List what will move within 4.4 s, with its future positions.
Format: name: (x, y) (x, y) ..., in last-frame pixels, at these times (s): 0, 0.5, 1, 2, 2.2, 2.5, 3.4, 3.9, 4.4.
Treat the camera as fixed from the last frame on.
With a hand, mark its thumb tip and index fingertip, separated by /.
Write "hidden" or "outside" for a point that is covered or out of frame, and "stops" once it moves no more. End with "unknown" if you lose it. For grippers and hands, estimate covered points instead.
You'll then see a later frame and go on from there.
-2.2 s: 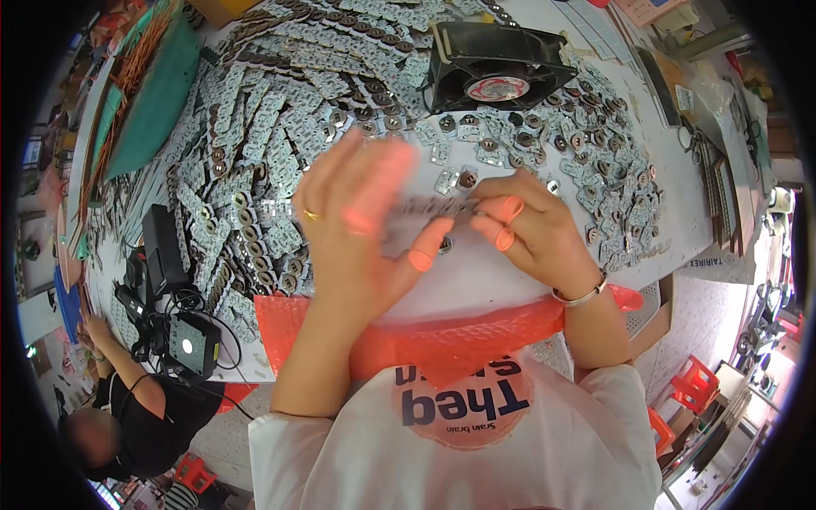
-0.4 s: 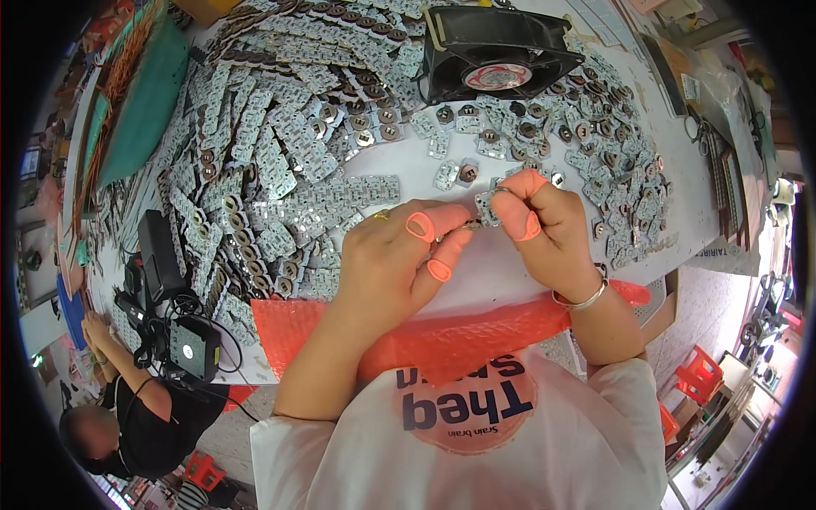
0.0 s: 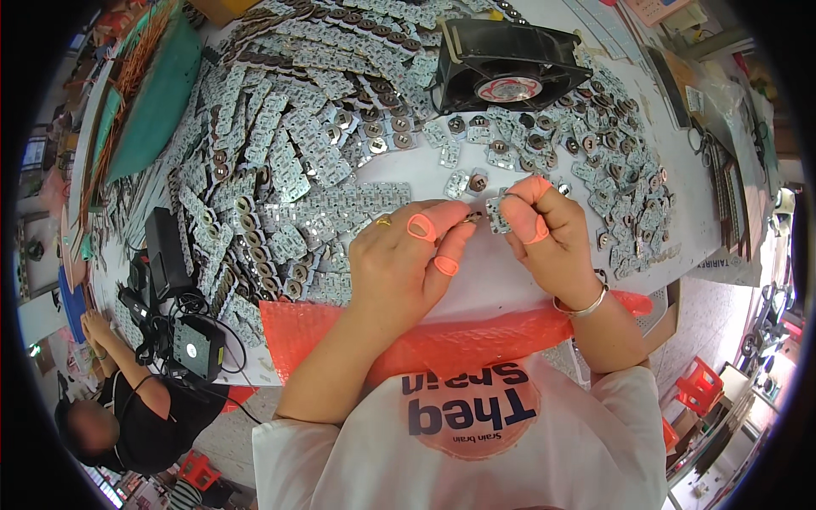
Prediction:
strip of small circuit boards: (469, 218) (482, 222) (463, 239) (464, 232) (468, 234) (469, 227) (462, 237) (454, 233) (448, 236)
left hand: (459, 230)/(460, 214) (467, 234)/(472, 209) (474, 249)/(469, 228) (470, 237)/(464, 216) (472, 238)/(471, 219) (473, 236)/(474, 214) (480, 244)/(474, 217) (474, 238)/(462, 217) (474, 246)/(463, 220)
right hand: (508, 208)/(502, 221) (503, 211)/(500, 207) (506, 237)/(498, 227) (506, 217)/(507, 224) (506, 218)/(505, 225) (510, 215)/(516, 215) (513, 228)/(508, 231) (500, 230)/(500, 227) (508, 217)/(504, 222)

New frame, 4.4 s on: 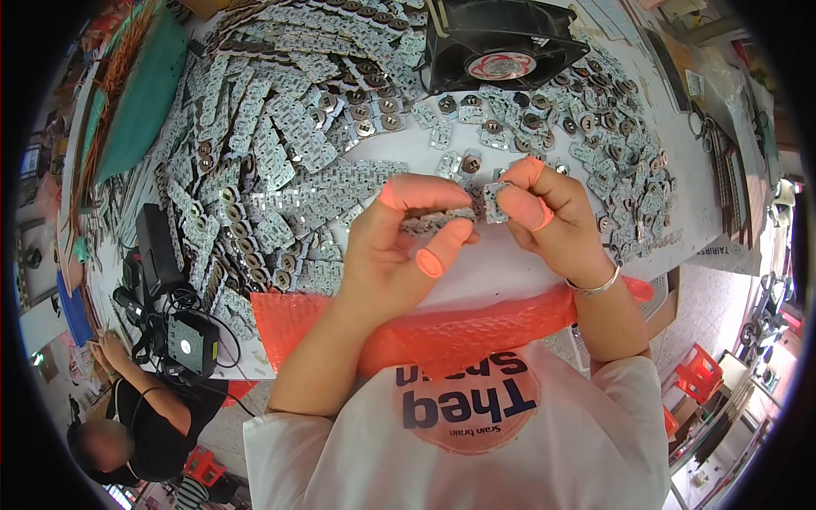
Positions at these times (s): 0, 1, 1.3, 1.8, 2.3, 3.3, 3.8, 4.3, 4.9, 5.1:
strip of small circuit boards: (439, 221) (460, 201) (458, 202) (466, 220) (479, 210) (484, 206) (466, 203) (477, 227) (480, 204) (480, 205)
left hand: (467, 230)/(455, 204) (461, 214)/(463, 181) (463, 215)/(464, 184) (468, 228)/(455, 204) (458, 221)/(458, 199) (465, 221)/(470, 205) (466, 219)/(466, 191) (471, 233)/(456, 214) (458, 218)/(452, 195) (453, 216)/(447, 194)
right hand: (502, 200)/(499, 205) (510, 193)/(516, 191) (515, 196)/(515, 190) (501, 218)/(500, 225) (487, 218)/(490, 220) (502, 197)/(504, 203) (508, 202)/(504, 194) (499, 212)/(495, 219) (497, 201)/(496, 207) (503, 198)/(497, 209)

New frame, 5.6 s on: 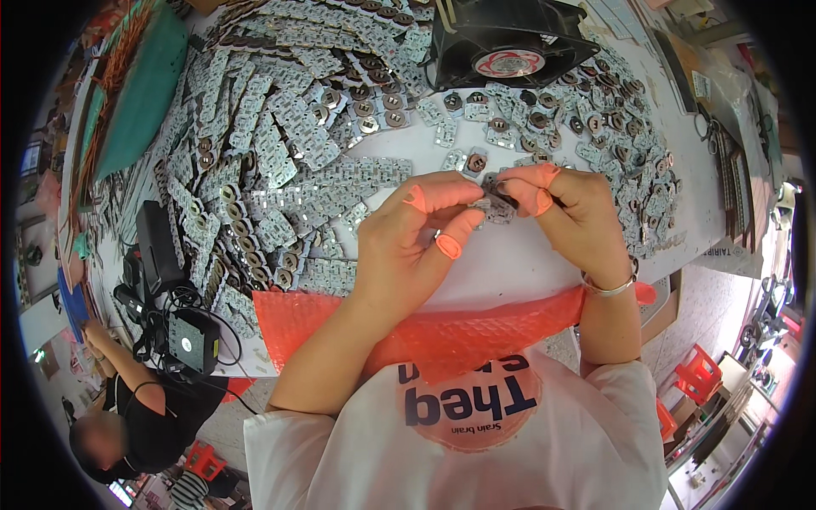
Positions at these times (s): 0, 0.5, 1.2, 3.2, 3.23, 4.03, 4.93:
strip of small circuit boards: (365, 172) (365, 172) (365, 172) (454, 203) (452, 202) (449, 202) (471, 211)
left hand: (467, 217)/(467, 193) (475, 226)/(474, 196) (481, 236)/(469, 205) (469, 232)/(458, 173) (469, 232)/(456, 172) (460, 236)/(442, 192) (456, 221)/(452, 203)
right hand: (517, 190)/(509, 186) (500, 203)/(496, 204) (512, 183)/(503, 197) (498, 179)/(495, 181) (497, 179)/(494, 181) (492, 201)/(485, 188) (493, 205)/(491, 205)

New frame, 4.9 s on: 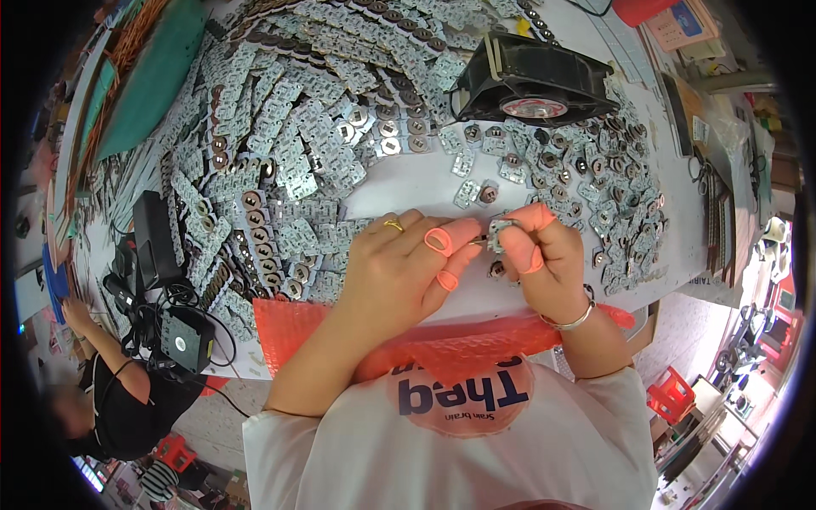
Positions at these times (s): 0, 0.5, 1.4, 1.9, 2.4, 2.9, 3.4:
strip of small circuit boards: (482, 240) (502, 261) (460, 225) (462, 257) (458, 261) (487, 246) (486, 246)
left hand: (467, 248)/(466, 231) (477, 260)/(486, 245) (466, 236)/(468, 212) (468, 268)/(466, 243) (475, 276)/(468, 248) (472, 251)/(476, 237) (482, 258)/(488, 240)
right hand: (502, 236)/(499, 234) (507, 220)/(505, 227) (518, 218)/(511, 208) (506, 263)/(502, 258) (517, 259)/(512, 270) (515, 245)/(515, 246) (515, 230)/(509, 236)

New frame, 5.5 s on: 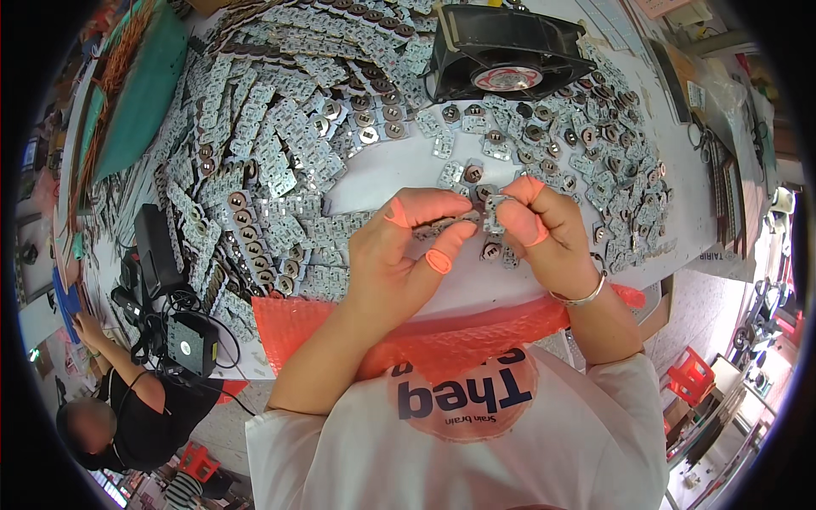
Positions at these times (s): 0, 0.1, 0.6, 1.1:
left hand: (461, 230)/(457, 208) (463, 230)/(457, 207) (458, 221)/(457, 199) (469, 245)/(459, 216)
right hand: (497, 215)/(499, 220) (499, 213)/(500, 218) (504, 199)/(504, 198) (494, 236)/(489, 225)

